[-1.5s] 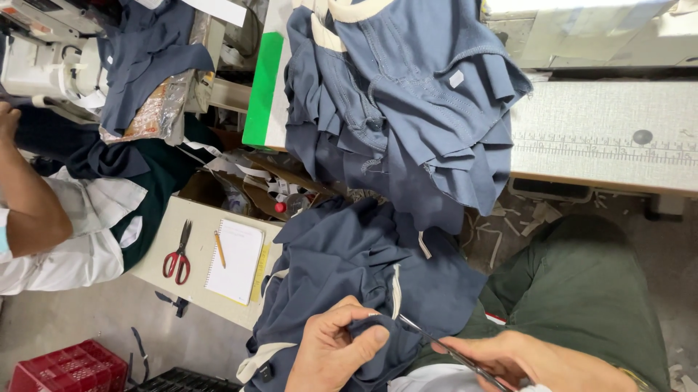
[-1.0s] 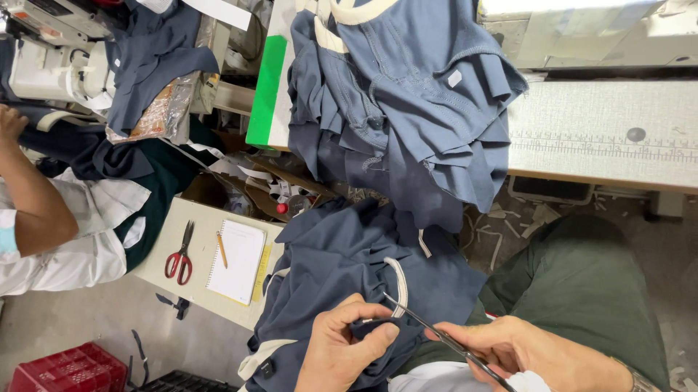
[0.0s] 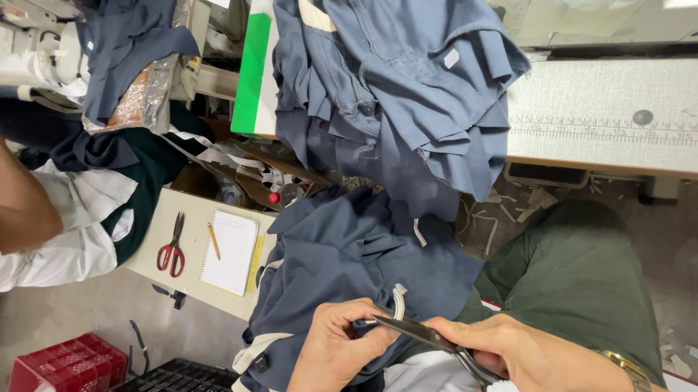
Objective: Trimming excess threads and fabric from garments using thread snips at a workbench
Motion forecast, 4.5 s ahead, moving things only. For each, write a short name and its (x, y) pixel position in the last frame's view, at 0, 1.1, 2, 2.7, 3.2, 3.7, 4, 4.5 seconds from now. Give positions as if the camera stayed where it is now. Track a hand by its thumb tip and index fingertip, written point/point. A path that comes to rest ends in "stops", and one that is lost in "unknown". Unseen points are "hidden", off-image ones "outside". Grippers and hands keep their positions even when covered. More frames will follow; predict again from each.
black-handled metal scissors: (438, 340) (435, 347) (465, 299) (598, 256) (452, 291) (440, 284) (510, 299) (470, 277)
blue garment with cream trim: (360, 285) (359, 289) (334, 312) (387, 283) (339, 301) (349, 304) (349, 299) (389, 298)
left hand: (399, 327)/(401, 328) (393, 339)/(398, 337) (446, 388)/(471, 355) outside/(230, 381) (305, 379)/(299, 371) (337, 391)/(285, 328) outside/(227, 370) (347, 273)/(352, 281)
right hand: outside/(418, 329) outside/(412, 329) (461, 349)/(451, 311) (558, 288)/(563, 252) (458, 330)/(439, 291) (433, 329)/(439, 310) (474, 327)/(481, 305) (412, 391)/(399, 380)

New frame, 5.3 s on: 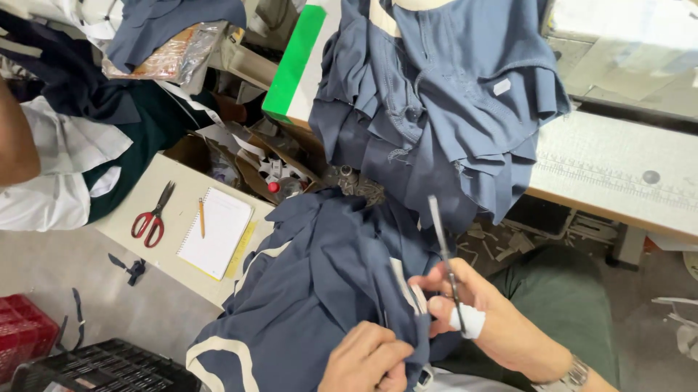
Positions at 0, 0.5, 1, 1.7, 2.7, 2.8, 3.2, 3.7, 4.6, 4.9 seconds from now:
black-handled metal scissors: (448, 272) (453, 282) (456, 277) (472, 271) (466, 341) (467, 341) (465, 345) (519, 342) (466, 341) (485, 329)
blue garment with cream trim: (382, 299) (387, 298) (384, 301) (397, 298) (404, 302) (405, 302) (410, 303) (400, 306) (408, 301) (406, 302)
left hand: (389, 347)/(406, 350) (413, 315)/(421, 317) (414, 329)/(418, 328) (421, 328)/(424, 319) (422, 333)/(429, 330) (425, 330)/(430, 330) (423, 341)/(427, 337) (407, 327)/(407, 315) (427, 331)/(436, 331) (421, 331)/(425, 331)
right hand: (430, 303)/(433, 286) (435, 321)/(439, 303) (440, 316)/(446, 303) (443, 313)/(452, 286) outside/(439, 325) outside/(432, 335) outside/(439, 337) outside/(479, 317) outside/(447, 328) (480, 385)/(458, 315)

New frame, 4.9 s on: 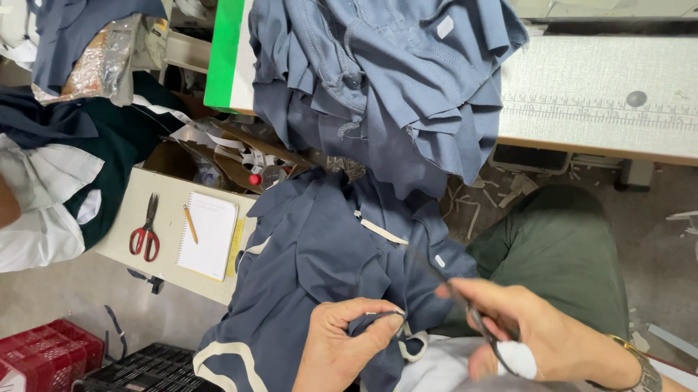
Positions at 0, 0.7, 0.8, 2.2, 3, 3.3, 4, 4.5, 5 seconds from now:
black-handled metal scissors: (464, 305) (422, 338) (419, 346) hidden (346, 274) (368, 173) (310, 287) (345, 285) (345, 267)
blue garment with cream trim: (376, 292) (366, 292) (366, 291) hidden (382, 56) stops
blue garment with cream trim: (278, 294) (278, 294) (278, 294) (278, 294) (272, 352) (272, 334) (309, 291) (269, 309) (286, 284)
left hand: (398, 318)/(402, 317) (386, 335)/(393, 330) (386, 338)/(396, 333) outside outside outside/(130, 356) (280, 340)/(288, 336) outside/(291, 391) (313, 307)/(318, 303)
right hand: (463, 365)/(437, 293) outside/(412, 315) outside/(402, 331) unknown

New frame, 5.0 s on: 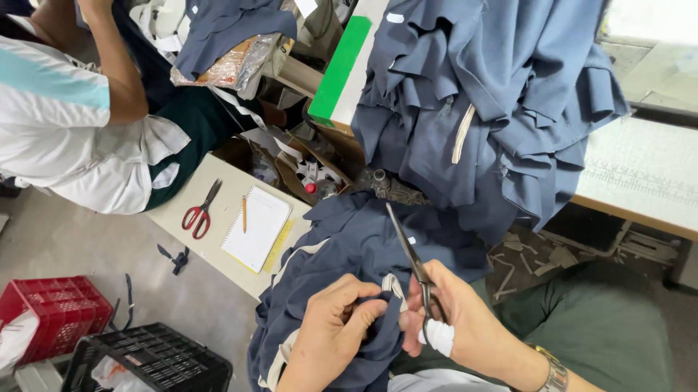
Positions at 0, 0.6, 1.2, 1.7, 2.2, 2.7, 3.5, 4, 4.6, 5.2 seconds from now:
black-handled metal scissors: (420, 272) (453, 273) (495, 365) (487, 355) (492, 361) (482, 359) (482, 363) (486, 371) (518, 374) (486, 380)
blue garment with cream trim: (354, 278) (359, 281) (362, 278) (364, 282) (365, 283) (370, 282) stops
left hand: (383, 301)/(387, 299) (423, 326)/(424, 316) (428, 321)/(427, 319) (439, 344)/(437, 339) (436, 351)/(435, 345) (442, 356)/(439, 357) (438, 369)/(442, 367) (438, 374)/(438, 367) (441, 365)/(435, 361) (442, 346)/(439, 343)
right hand: (401, 317)/(415, 300) (428, 320)/(443, 297) (503, 369)/(482, 345) (516, 386)/(473, 346) (517, 379)/(471, 354) outside/(463, 347) outside/(454, 354) outside/(456, 361) outside/(469, 345) outside/(476, 364)

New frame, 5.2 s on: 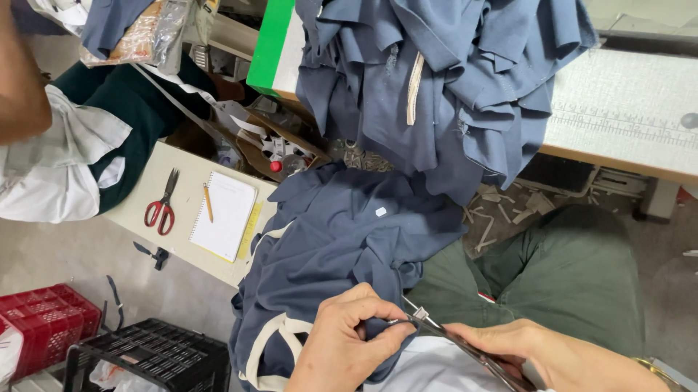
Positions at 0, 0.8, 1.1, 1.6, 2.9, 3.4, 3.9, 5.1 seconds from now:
black-handled metal scissors: (464, 346) (457, 332) (452, 334) (459, 335) (513, 205) (226, 86) (380, 245) hidden
blue garment with cream trim: (333, 267) (331, 266) (334, 265) (337, 265) (371, 281) (219, 265) (315, 295) hidden
left hand: (411, 327)/(408, 325) (412, 316)/(421, 318) (418, 330)/(426, 326) (416, 328)/(413, 331) (361, 337)/(365, 279) (184, 364)/(185, 323) (268, 337)/(258, 327) unknown
right hand: (493, 358)/(454, 331) outside/(438, 328) outside/(426, 319) (472, 384)/(436, 350) (472, 268)/(481, 228) (146, 95)/(171, 78) (378, 285)/(378, 263) unknown

